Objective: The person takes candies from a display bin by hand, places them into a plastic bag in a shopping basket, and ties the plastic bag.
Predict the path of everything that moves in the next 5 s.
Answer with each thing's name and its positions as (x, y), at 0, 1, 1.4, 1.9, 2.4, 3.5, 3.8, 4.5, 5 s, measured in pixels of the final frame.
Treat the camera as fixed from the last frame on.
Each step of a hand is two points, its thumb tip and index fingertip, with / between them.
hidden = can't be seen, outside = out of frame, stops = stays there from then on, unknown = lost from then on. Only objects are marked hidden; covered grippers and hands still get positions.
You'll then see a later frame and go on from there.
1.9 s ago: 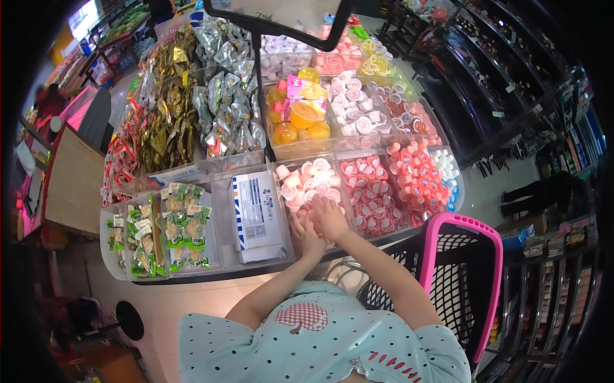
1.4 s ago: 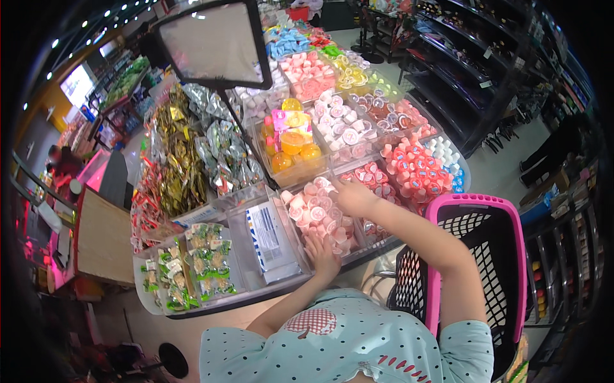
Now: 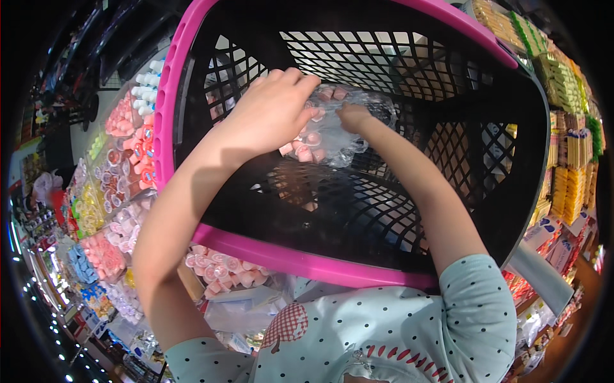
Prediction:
handful of pink jelly cups: hidden (321, 102) (299, 102) (300, 100) (302, 94) (136, 291) (215, 346) hidden hidden
pink jelly cup: hidden hidden hidden hidden hidden (318, 75) (138, 166) hidden hidden
left hand: (308, 111)/(312, 81) (281, 96)/(281, 78) (286, 102)/(294, 67) (289, 97)/(302, 67) (289, 98)/(298, 70) (138, 286)/(107, 283) (226, 342)/(202, 344) (264, 252)/(244, 256) (257, 254)/(234, 260)
right hand: (346, 124)/(340, 115) (308, 117)/(308, 105) (292, 87)/(283, 85) (316, 73)/(292, 75) (328, 102)/(338, 86) (313, 85)/(321, 71) (150, 185)/(127, 150) (248, 246)/(242, 248) (228, 257)/(221, 259)

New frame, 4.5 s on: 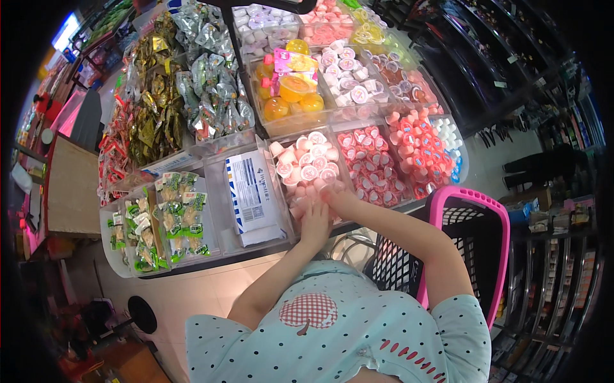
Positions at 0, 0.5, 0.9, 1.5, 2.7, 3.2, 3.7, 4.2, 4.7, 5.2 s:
pink jelly cup: hidden hidden hidden hidden hidden (394, 240) (390, 236) (393, 242) (415, 236) (496, 256)
left hand: (329, 221)/(326, 200) (339, 218)/(333, 195) (384, 189)/(382, 159) (453, 237)/(461, 235) (469, 255)/(476, 256) (395, 238)/(401, 234) (386, 239)/(396, 230) (392, 238)/(398, 240) (415, 233)/(416, 230) (483, 263)/(505, 250)
right hand: (326, 202)/(321, 194) (358, 199)/(352, 189) (515, 228)/(524, 213) (392, 273)/(397, 265) (385, 262)/(392, 258) (404, 277)/(407, 275) (394, 276)/(397, 275) (399, 282)/(402, 280) (407, 282)/(412, 281) (460, 266)/(470, 256)

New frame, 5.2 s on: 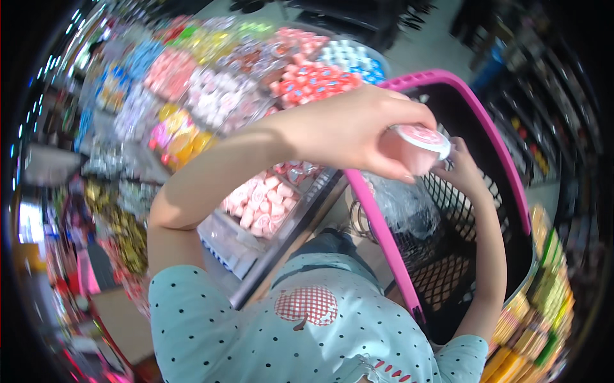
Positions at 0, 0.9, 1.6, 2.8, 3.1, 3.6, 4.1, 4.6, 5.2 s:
pink jelly cup: hidden hidden hidden hidden hidden hidden hidden (420, 172) (241, 224)
pink jelly cup: hidden hidden hidden hidden hidden hidden hidden (388, 208) (375, 113)
left hand: (399, 173)/(428, 130) (280, 210)/(262, 199) (285, 215)/(267, 200) (414, 170)/(433, 163) (397, 177)/(408, 174) (364, 175)/(361, 175) (354, 188)/(357, 182) (413, 173)/(415, 164) (241, 219)/(233, 212)
right hand: (438, 170)/(442, 151) (286, 190)/(281, 188) (282, 186)/(271, 177) (365, 195)/(363, 188) (364, 189)/(362, 183) (365, 191)/(363, 183) (367, 198)/(365, 194) (382, 204)/(379, 198) (379, 109)/(365, 92)

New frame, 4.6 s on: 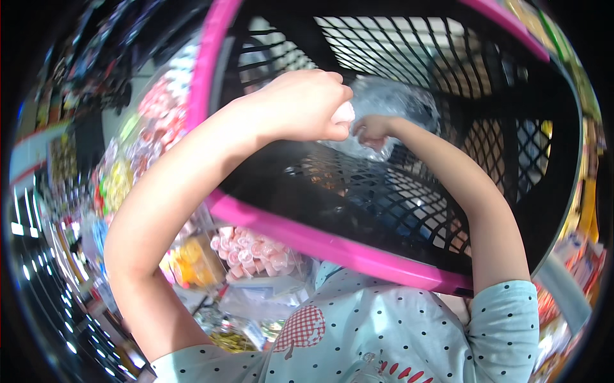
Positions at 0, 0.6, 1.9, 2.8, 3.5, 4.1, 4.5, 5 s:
pink jelly cup: (342, 113) (257, 298) hidden hidden hidden hidden hidden hidden
pink jelly cup: (372, 142) (187, 184) hidden hidden hidden hidden hidden hidden
left hand: (334, 125)/(329, 108) (254, 296)/(244, 295) (306, 245)/(284, 249) (355, 284)/(345, 276) (355, 292)/(353, 289) (357, 318)/(354, 318) (353, 321)/(349, 324) (348, 320)/(347, 323)
right hand: (361, 145)/(355, 140) (177, 187)/(164, 171) (259, 243)/(241, 239) (407, 220)/(404, 205) (443, 231)/(445, 227) (422, 194)/(422, 192) (402, 165)/(399, 163) (400, 142)/(392, 138)

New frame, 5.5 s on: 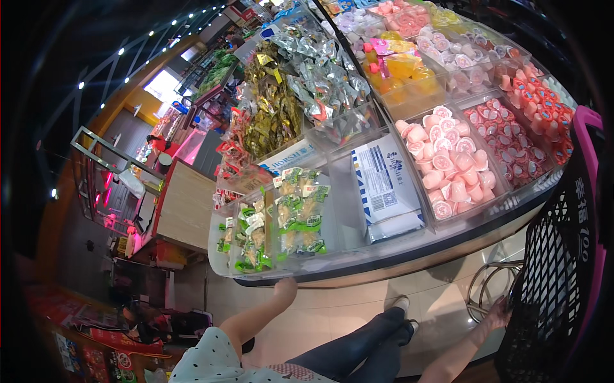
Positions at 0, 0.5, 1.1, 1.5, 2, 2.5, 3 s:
black shopping basket with pink handles: (555, 263) (561, 277) (560, 277) (565, 278) (542, 313) (536, 315) (534, 325)
left hand: (292, 285)/(290, 283) (297, 284)/(295, 285) (300, 285)/(298, 286) (308, 285)/(306, 285) (303, 283)/(300, 284) (306, 283)/(304, 282) (304, 297)/(306, 290)
right hand: (514, 309)/(514, 301) (517, 312)/(518, 306) (513, 318)/(513, 314) (500, 334)/(500, 329) (471, 350)/(470, 341) (465, 347)/(462, 339) (376, 318)/(387, 313)

